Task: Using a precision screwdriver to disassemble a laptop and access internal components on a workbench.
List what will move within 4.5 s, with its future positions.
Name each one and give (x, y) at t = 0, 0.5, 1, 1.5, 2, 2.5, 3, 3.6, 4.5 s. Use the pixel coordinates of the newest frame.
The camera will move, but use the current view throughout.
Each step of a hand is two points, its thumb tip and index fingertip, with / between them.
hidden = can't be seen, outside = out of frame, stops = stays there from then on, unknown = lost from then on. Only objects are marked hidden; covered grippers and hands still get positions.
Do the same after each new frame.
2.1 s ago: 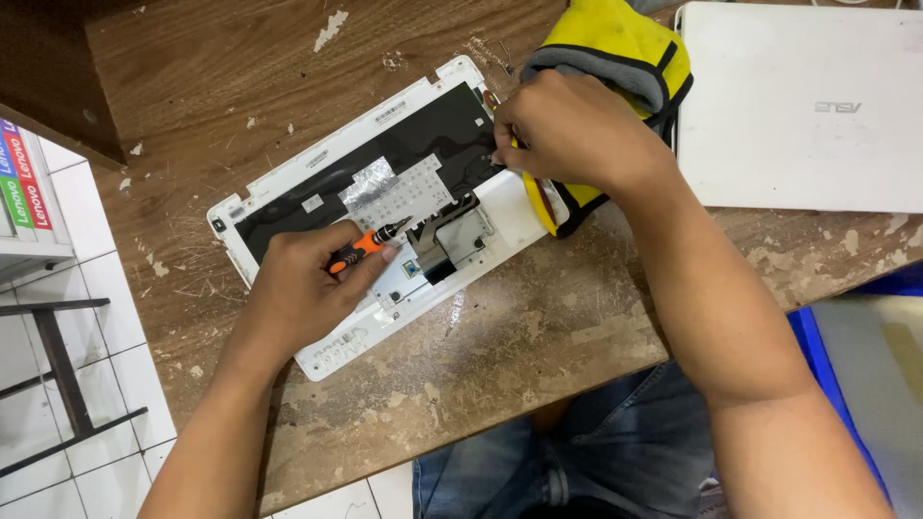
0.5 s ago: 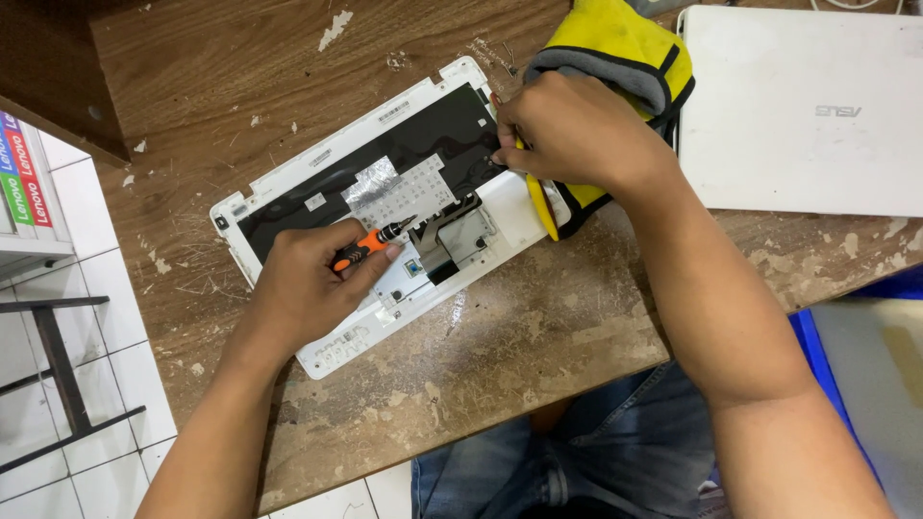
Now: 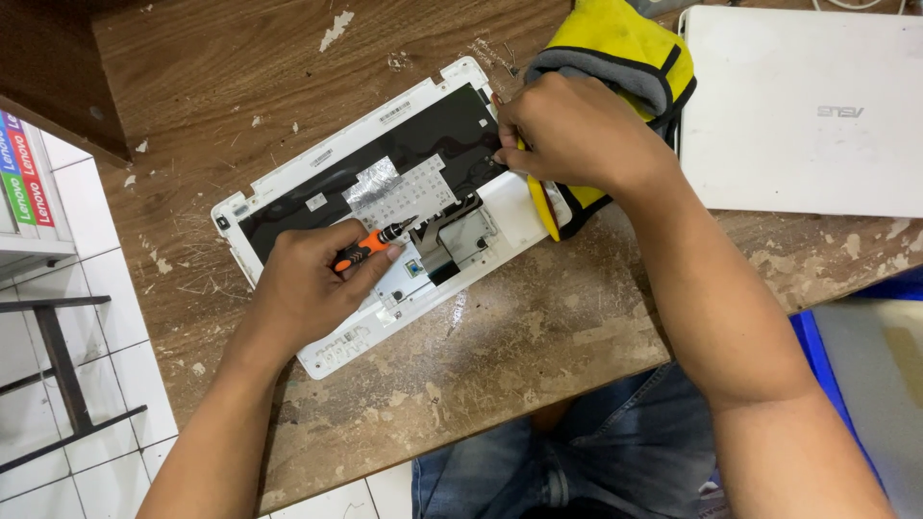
orange and black precision screwdriver: (371, 244) (370, 244) (370, 245) (369, 244) (371, 241) (386, 240) (377, 251) (358, 231) (399, 225)
left hand: (396, 252)/(362, 276) (397, 253)/(372, 268) (396, 252)/(367, 272) (396, 254)/(374, 266) (395, 252)/(366, 267) (400, 246)/(401, 212) (387, 245)/(384, 215) (284, 237)/(322, 246) (380, 268)/(372, 267)
right hand: (514, 149)/(529, 155) (525, 147)/(536, 157) (517, 156)/(527, 166) (517, 155)/(529, 161) (508, 142)/(511, 146) (438, 239)/(412, 216) (408, 252)/(408, 239) (418, 234)/(406, 215) (383, 281)/(371, 273)

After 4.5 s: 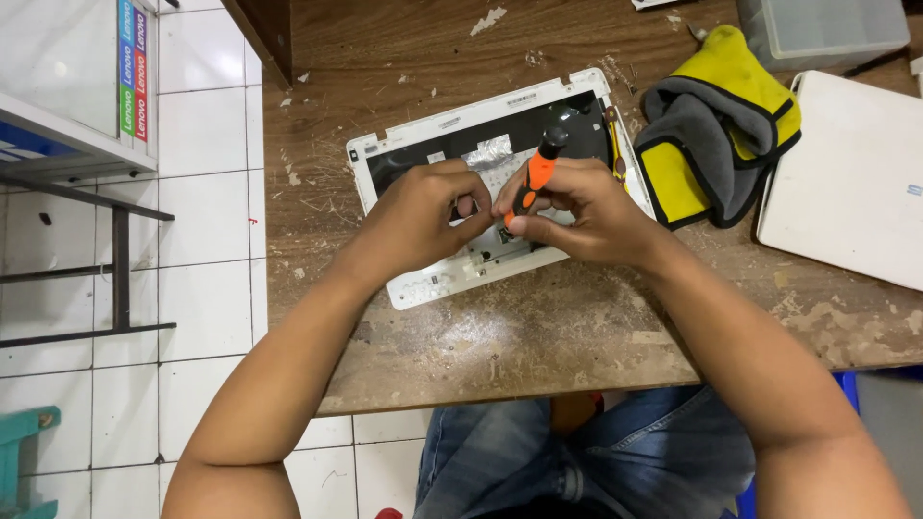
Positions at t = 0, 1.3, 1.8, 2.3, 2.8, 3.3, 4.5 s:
orange and black precision screwdriver: (537, 174) (508, 234) (500, 207) (497, 208) (500, 204) (503, 204) (496, 210)
left hand: (490, 218)/(484, 215) (465, 291)/(480, 232) (442, 205)/(470, 184) (469, 170)/(474, 153) (473, 177)/(478, 168) (478, 177)/(478, 175) (478, 176)/(478, 180)
right hand: (506, 221)/(499, 211) (473, 254)/(468, 246) (475, 238)/(479, 235) (475, 243)/(478, 232) (475, 238)/(480, 229) (477, 236)/(483, 227) (473, 240)/(478, 233)

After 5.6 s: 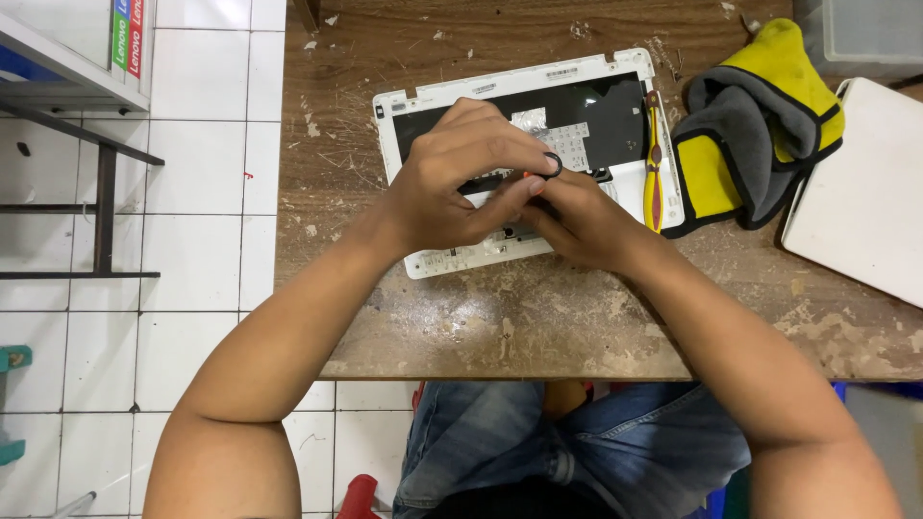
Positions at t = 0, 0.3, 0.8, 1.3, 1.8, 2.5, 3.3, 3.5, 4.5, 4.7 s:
orange and black precision screwdriver: (532, 180) (531, 184) (529, 188) (527, 190) (517, 196) (523, 199) (521, 193) (521, 197) (517, 187) (521, 187)
left hand: (542, 183)/(550, 173) (541, 179)/(547, 178) (541, 188)/(545, 185) (543, 192)/(544, 189) (554, 202)/(524, 205) (559, 208)/(535, 208) (535, 196)/(530, 193) (533, 198)/(536, 193) (549, 203)/(534, 184) (539, 196)/(532, 184)
right hand: (515, 210)/(505, 199) (516, 211)/(505, 202) (514, 216)/(504, 205) (508, 218)/(508, 208) (509, 217)/(498, 201) (496, 213)/(513, 194) (506, 211)/(506, 211) (503, 214)/(506, 217) stops

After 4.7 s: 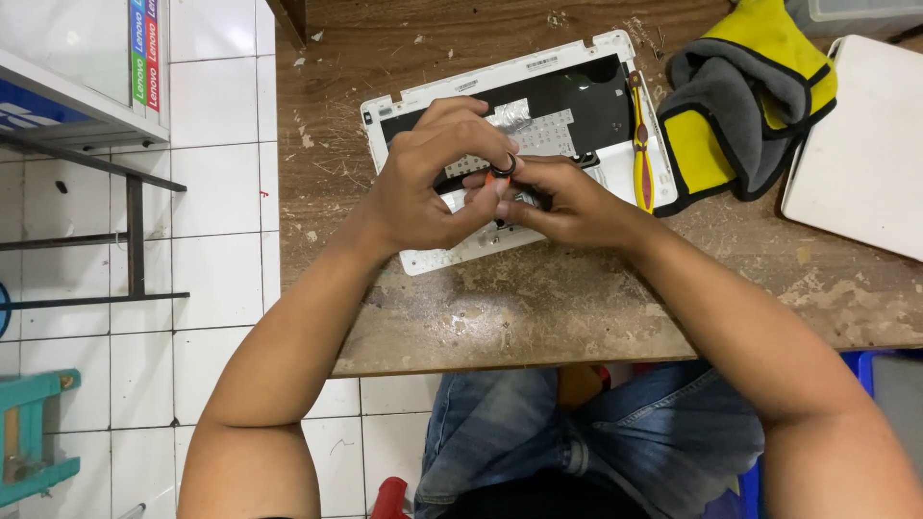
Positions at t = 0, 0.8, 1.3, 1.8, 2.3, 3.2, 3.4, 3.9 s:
left hand: (512, 182)/(504, 171) (524, 186)/(515, 168) (522, 186)/(510, 168) (526, 184)/(515, 167) (525, 185)/(513, 175) (521, 182)/(514, 174) (529, 190)/(511, 170) (520, 185)/(511, 168)
right hand: (488, 208)/(481, 205) (474, 217)/(479, 192) (472, 218)/(478, 194) (474, 214)/(477, 191) (481, 222)/(476, 204) (483, 219)/(471, 200) (489, 206)/(476, 193) (490, 198)/(473, 197)

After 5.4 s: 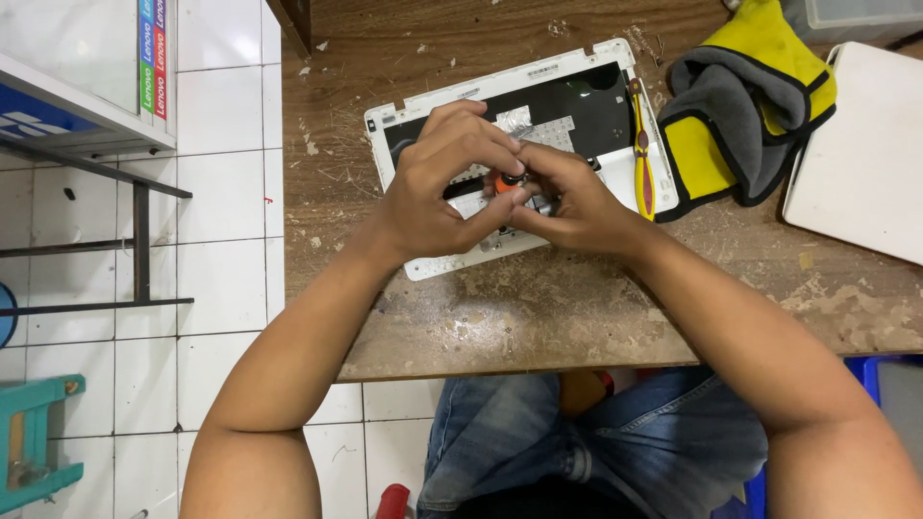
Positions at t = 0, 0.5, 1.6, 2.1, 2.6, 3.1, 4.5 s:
left hand: (522, 188)/(521, 175) (526, 189)/(514, 173) (525, 188)/(512, 168) outside/(395, 373) (319, 320)/(380, 251) (346, 242)/(375, 215) (442, 184)/(446, 161)

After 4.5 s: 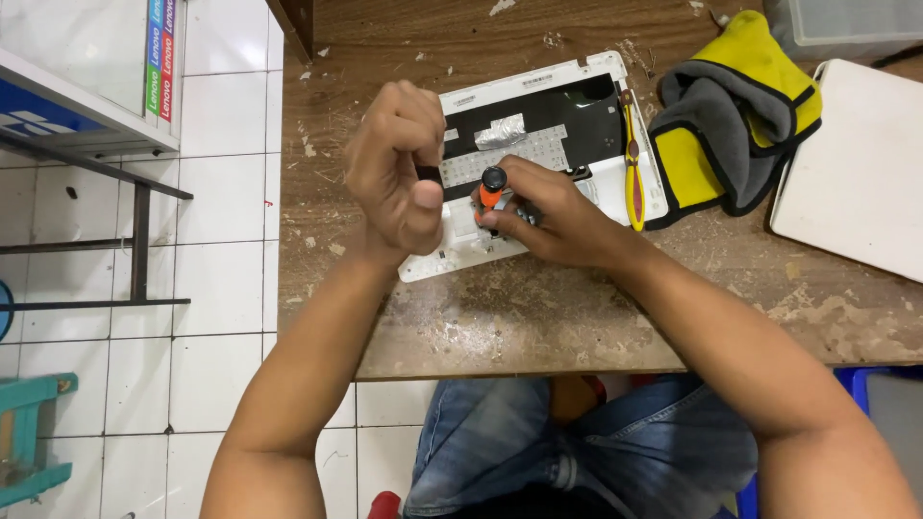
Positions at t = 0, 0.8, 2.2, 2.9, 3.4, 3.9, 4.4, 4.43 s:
left hand: (428, 186)/(436, 165) (480, 177)/(495, 167) (517, 190)/(504, 178) (525, 175)/(516, 166) (507, 188)/(517, 182) (507, 195)/(509, 184) (523, 178)/(505, 184) (523, 181)/(505, 185)
right hand: (480, 222)/(481, 207) (491, 210)/(486, 210) (490, 213)/(476, 195) (490, 195)/(510, 199) (485, 223)/(478, 195) (504, 213)/(495, 215) (483, 222)/(507, 218) (486, 220)/(506, 219)

